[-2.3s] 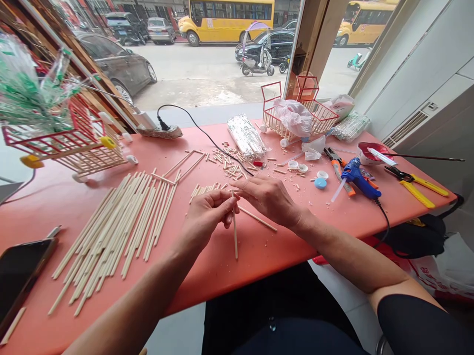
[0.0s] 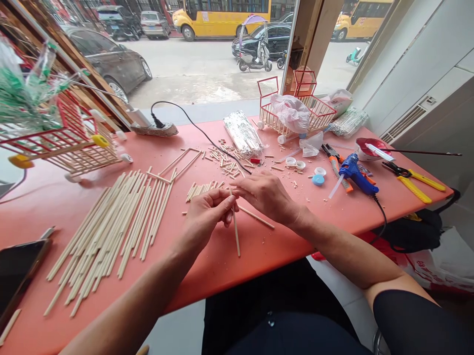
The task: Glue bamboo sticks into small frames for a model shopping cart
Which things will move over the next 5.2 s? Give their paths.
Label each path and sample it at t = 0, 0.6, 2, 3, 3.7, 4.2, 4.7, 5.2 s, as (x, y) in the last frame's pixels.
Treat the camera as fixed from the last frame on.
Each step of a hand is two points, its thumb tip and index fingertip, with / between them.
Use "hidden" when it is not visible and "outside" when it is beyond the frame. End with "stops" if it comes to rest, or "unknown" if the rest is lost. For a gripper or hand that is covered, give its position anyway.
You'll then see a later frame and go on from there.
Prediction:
L-shaped bamboo stick frame: (236, 221) (231, 222) (220, 211) (228, 215) (226, 209) stops
blue hot glue gun: (353, 171) (353, 171) (353, 171) (353, 170) (302, 146) (264, 162) stops
left hand: (244, 195)/(238, 203) (234, 188)/(232, 198) (216, 181)/(214, 185) (225, 186)/(223, 188) (218, 176)/(218, 180) stops
right hand: (235, 190)/(234, 191) (240, 187)/(239, 195) (247, 172)/(246, 177) (355, 180)/(363, 171) (296, 160)/(290, 167) (264, 174)/(266, 184) (263, 178)/(269, 190) (263, 178)/(267, 188)

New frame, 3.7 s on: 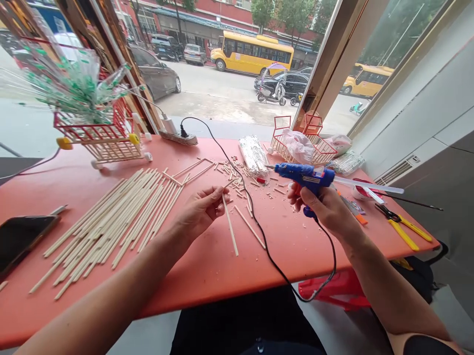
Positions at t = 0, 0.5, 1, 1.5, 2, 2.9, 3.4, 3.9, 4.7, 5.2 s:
blue hot glue gun: (305, 178) (273, 185) stops
right hand: (298, 188)/(292, 193) (270, 195)/(268, 203) (268, 197)/(270, 210) (267, 198)/(268, 207) (269, 197)/(270, 208) (268, 198)/(272, 210) stops

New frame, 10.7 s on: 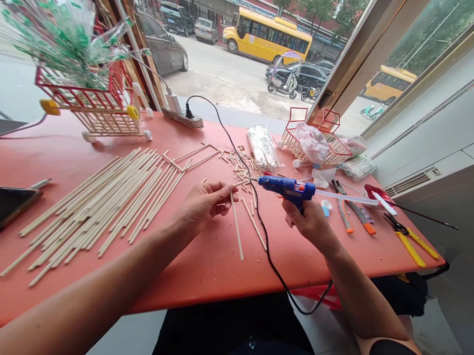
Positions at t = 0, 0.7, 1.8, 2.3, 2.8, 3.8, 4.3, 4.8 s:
L-shaped bamboo stick frame: (236, 218) (229, 207) (230, 205) (220, 192) (225, 195) (220, 216) (234, 212) (241, 219)
blue hot glue gun: (289, 189) (291, 197) (357, 216) stops
single bamboo stick: (254, 224) (254, 224) (254, 224) (251, 222) (268, 213) (246, 228) (268, 206) (265, 209)
left hand: (241, 186)/(237, 192) (228, 176)/(225, 179) (227, 170)/(224, 177) (217, 158)/(213, 166) (224, 163)/(220, 168) (224, 172)/(221, 178) (233, 180)/(229, 185) (241, 186)/(235, 192)
right hand: (280, 199)/(283, 209) (294, 207)/(286, 193) (250, 223)/(260, 218) (256, 221)/(254, 224) (259, 212)/(258, 212) (237, 223)/(246, 229) (261, 193)/(264, 206) (260, 197)/(262, 207)

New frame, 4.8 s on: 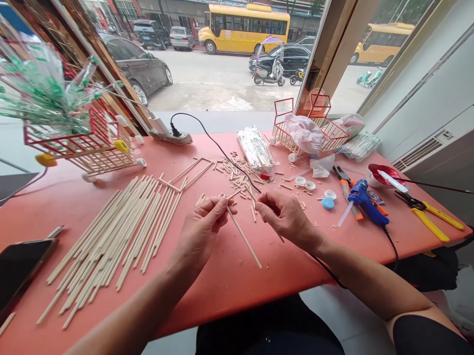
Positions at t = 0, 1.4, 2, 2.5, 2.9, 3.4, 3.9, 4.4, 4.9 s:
right hand: (256, 204)/(260, 213) (256, 208)/(261, 217) (256, 210)/(262, 218) (257, 208)/(247, 208) (256, 209)/(245, 206) (258, 208)/(249, 209) (258, 210)/(252, 212) stops

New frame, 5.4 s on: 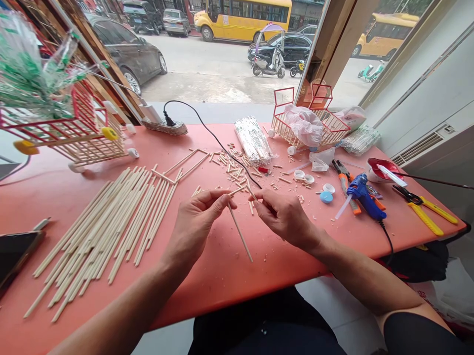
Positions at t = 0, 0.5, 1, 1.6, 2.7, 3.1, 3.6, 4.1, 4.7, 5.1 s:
left hand: (235, 194)/(235, 199) (235, 196)/(235, 206) (234, 196)/(235, 205) (233, 197)/(235, 205) (238, 199)/(236, 202) (237, 200)/(237, 207) stops
right hand: (257, 202)/(252, 205) (257, 203)/(251, 204) (256, 204)/(246, 198) (258, 205)/(248, 205) (257, 206)/(251, 211) (254, 207)/(244, 201) (254, 208)/(245, 205) (254, 209)/(246, 206) (251, 208)/(246, 191) (254, 206)/(245, 195)

